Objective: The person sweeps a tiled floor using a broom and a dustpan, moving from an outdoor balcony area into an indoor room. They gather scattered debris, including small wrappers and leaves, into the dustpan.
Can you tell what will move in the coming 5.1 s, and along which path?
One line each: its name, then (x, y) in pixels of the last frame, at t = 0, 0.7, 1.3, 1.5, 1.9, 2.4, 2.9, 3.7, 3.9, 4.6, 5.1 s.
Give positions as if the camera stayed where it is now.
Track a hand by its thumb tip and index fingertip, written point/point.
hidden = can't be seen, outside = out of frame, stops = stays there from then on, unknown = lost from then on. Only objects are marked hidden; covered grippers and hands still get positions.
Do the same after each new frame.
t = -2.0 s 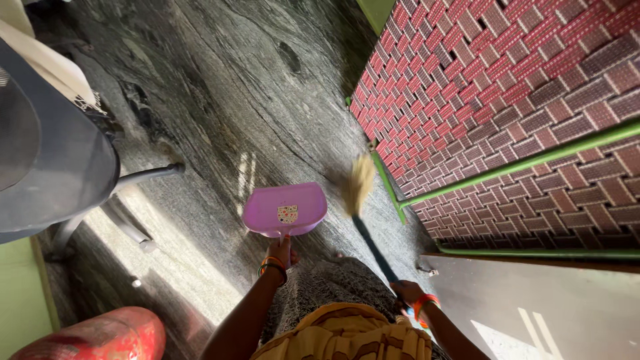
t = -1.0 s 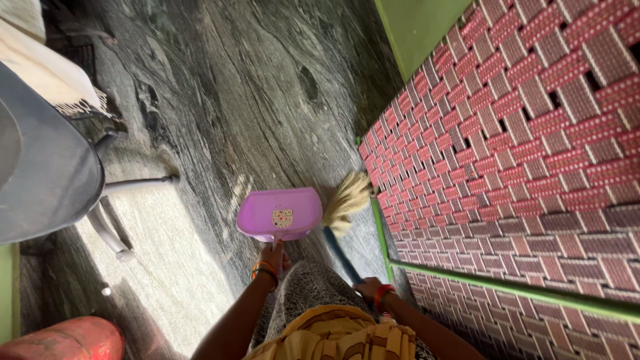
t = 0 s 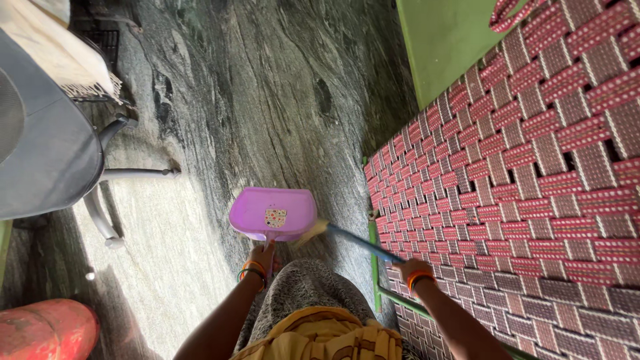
purple plastic dustpan: (273, 213) (255, 170) (218, 129) (212, 119) (219, 92) (235, 64) (236, 34) outside outside outside outside
grass broom with blue handle: (335, 230) (275, 199) (295, 116) (280, 91) (230, 126) (305, 56) (249, 62) outside outside outside outside
left hand: (274, 236)/(277, 250) (254, 191)/(256, 202) (217, 150)/(220, 161) (212, 141)/(214, 154) (220, 111)/(224, 124) (235, 84)/(239, 94) (235, 50)/(237, 61) (190, 2)/(195, 16) outside outside outside
right hand: (387, 263)/(402, 271) (325, 241)/(323, 231) (311, 168)/(310, 162) (301, 166)/(297, 153) (276, 147)/(295, 152) (325, 101)/(324, 94) (277, 85)/(288, 94) (273, 18)/(278, 20) (262, 11)/(267, 13) outside outside

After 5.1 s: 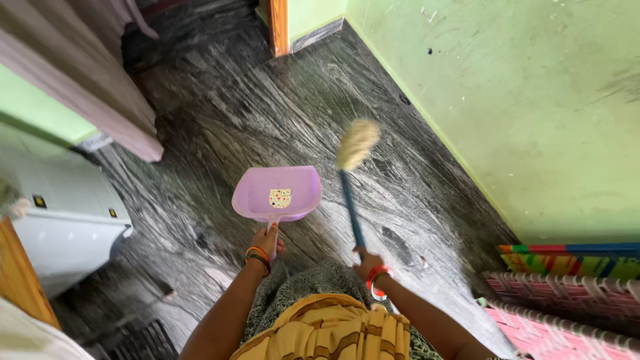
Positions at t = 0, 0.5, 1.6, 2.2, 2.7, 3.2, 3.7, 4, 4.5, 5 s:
purple plastic dustpan: (277, 194) (232, 170) (342, 53) (367, 57) (363, 62) (368, 79) (369, 66) (368, 56) (384, 60) (388, 72)
grass broom with blue handle: (345, 178) (232, 209) (401, 126) (347, 87) (350, 109) (387, 165) (334, 86) (327, 76) (379, 136) (358, 90)
left hand: (274, 223)/(278, 234) (226, 195)/(231, 207) (325, 72)/(322, 82) (344, 62)/(337, 72) (337, 70)/(329, 78) (340, 86)/(332, 93) (343, 70)/(335, 78) (344, 57)/(336, 65) (359, 56)/(350, 65) (364, 70)/(354, 77)
right hand: (352, 264)/(354, 250) (271, 227)/(283, 229) (376, 173)/(380, 168) (313, 139)/(315, 136) (323, 147)/(324, 144) (336, 175)/(339, 177) (299, 141)/(304, 136) (310, 121)/(311, 121) (321, 136)/(335, 143) (309, 129)/(313, 129)

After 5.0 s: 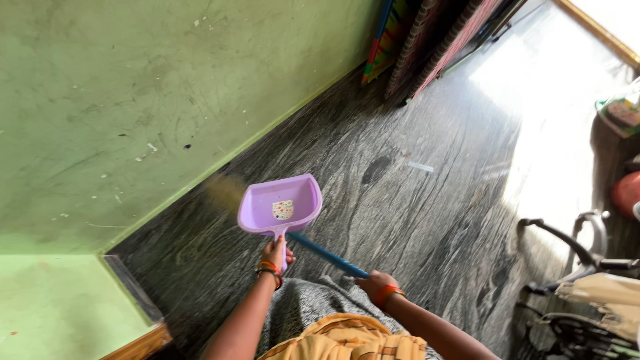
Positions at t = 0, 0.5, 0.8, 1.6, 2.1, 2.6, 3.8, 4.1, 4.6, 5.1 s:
purple plastic dustpan: (280, 204) (284, 200) (305, 191) (360, 172) (362, 177) (340, 181) (327, 216) (373, 238) (398, 256) (408, 253)
grass broom with blue handle: (294, 235) (326, 186) (372, 146) (359, 231) (442, 190) (343, 221) (359, 243) (395, 296) (486, 231) (456, 322)
left hand: (281, 233)/(286, 243) (290, 229)/(296, 237) (309, 222)/(314, 229) (358, 200)/(360, 209) (360, 207)/(362, 216) (336, 212)/(339, 222) (325, 247)/(328, 256) (370, 268)/(371, 278) (394, 292)/(398, 300) (403, 286)/(405, 294)
right hand: (363, 288)/(356, 282) (369, 219)/(361, 209) (399, 182)/(393, 173) (430, 268)/(426, 267) (467, 237)/(465, 246) (401, 288)/(394, 282) (425, 347)/(412, 334) outside (512, 311)/(511, 309) outside

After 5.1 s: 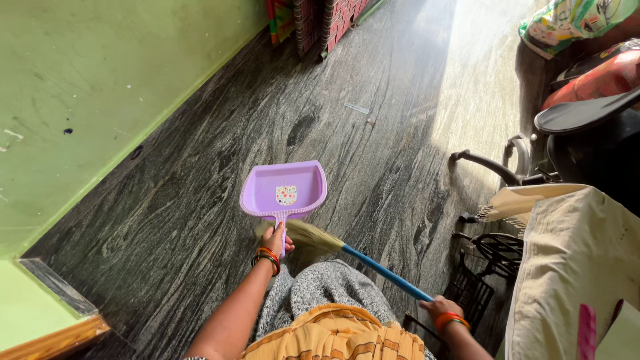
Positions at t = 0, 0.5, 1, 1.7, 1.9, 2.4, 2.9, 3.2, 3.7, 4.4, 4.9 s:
purple plastic dustpan: (284, 190) (302, 185) (311, 187) (335, 173) (334, 169) (323, 155) (325, 151) (332, 142) (354, 139) (354, 143) (363, 141)
grass broom with blue handle: (347, 249) (384, 163) (384, 247) (420, 223) (392, 271) (385, 161) (409, 220) (367, 193) (402, 126) (396, 164) (387, 153)
left hand: (281, 222)/(287, 230) (295, 217)/(301, 226) (302, 218)/(308, 226) (319, 195)/(320, 206) (316, 191)/(315, 202) (304, 175)/(303, 186) (307, 170)/(306, 181) (319, 162)/(319, 172) (341, 160)/(343, 171) (343, 167)/(345, 177) (353, 165)/(354, 175)
right hand: (431, 307)/(420, 303) (406, 219)/(414, 225) (439, 305)/(461, 315) (399, 326)/(413, 328) (370, 316)/(366, 328) (371, 219)/(371, 227) (382, 259)/(379, 267) (358, 228)/(357, 237) (393, 221)/(387, 203) (443, 210)/(454, 219) (414, 217)/(410, 220)

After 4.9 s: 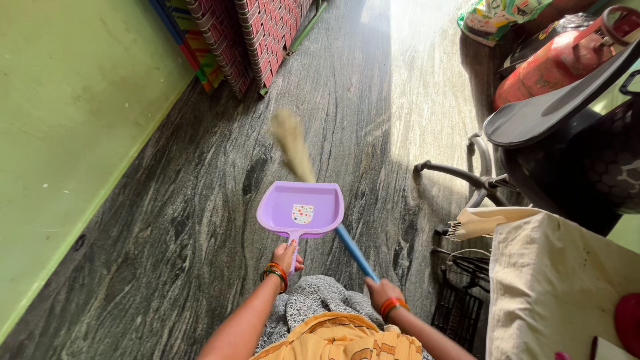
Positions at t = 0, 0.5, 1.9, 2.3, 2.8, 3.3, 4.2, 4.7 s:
purple plastic dustpan: (300, 209) (286, 210) (180, 203) (153, 209) (139, 217) (191, 194) (274, 192) (313, 197)
grass broom with blue handle: (330, 214) (353, 214) (245, 170) (135, 273) (173, 178) (243, 171) (346, 163) (381, 249)
left hand: (294, 239)/(298, 249) (279, 241)/(284, 250) (176, 239)/(188, 245) (155, 244)/(168, 249) (144, 252)/(158, 258) (189, 227)/(198, 235) (264, 220)/(269, 231) (300, 225)/(303, 236)
right hand: (369, 284)/(367, 286) (404, 264)/(414, 275) (278, 255)/(280, 248) (227, 268)/(225, 267) (215, 225)/(215, 223) (274, 263)/(273, 249) (366, 256)/(370, 260) (423, 311)/(439, 321)

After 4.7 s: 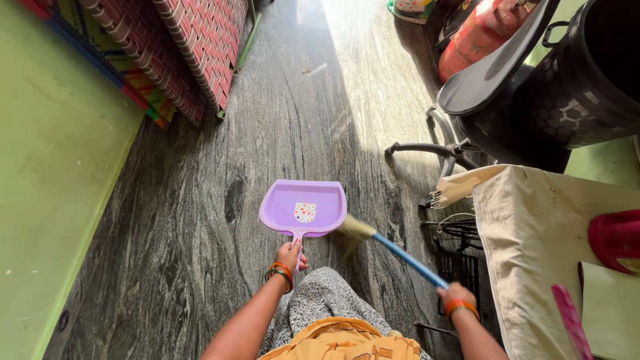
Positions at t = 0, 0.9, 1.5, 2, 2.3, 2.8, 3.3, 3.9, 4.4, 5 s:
purple plastic dustpan: (303, 207) (311, 208) (309, 211) (306, 209) (305, 211) (306, 209) (279, 208) (264, 178) (260, 162) (262, 163)
grass broom with blue handle: (379, 238) (381, 248) (378, 171) (348, 221) (336, 163) (349, 239) (318, 152) (308, 211) (293, 143) (333, 161)
left hand: (299, 237)/(303, 247) (308, 238)/(312, 247) (308, 240)/(311, 249) (307, 240)/(310, 248) (306, 241)/(310, 250) (308, 238)/(311, 247) (283, 239)/(288, 247) (262, 205)/(266, 215) (255, 189)/(258, 199) (257, 187)/(260, 196)
right hand: (432, 284)/(448, 289) (397, 304)/(398, 304) (405, 271)/(407, 251) (372, 258)/(368, 261) (366, 248)/(360, 245) (433, 278)/(424, 278) (370, 223)/(376, 228) (365, 250)/(377, 257) (332, 228)/(327, 226) (371, 199)/(383, 205)

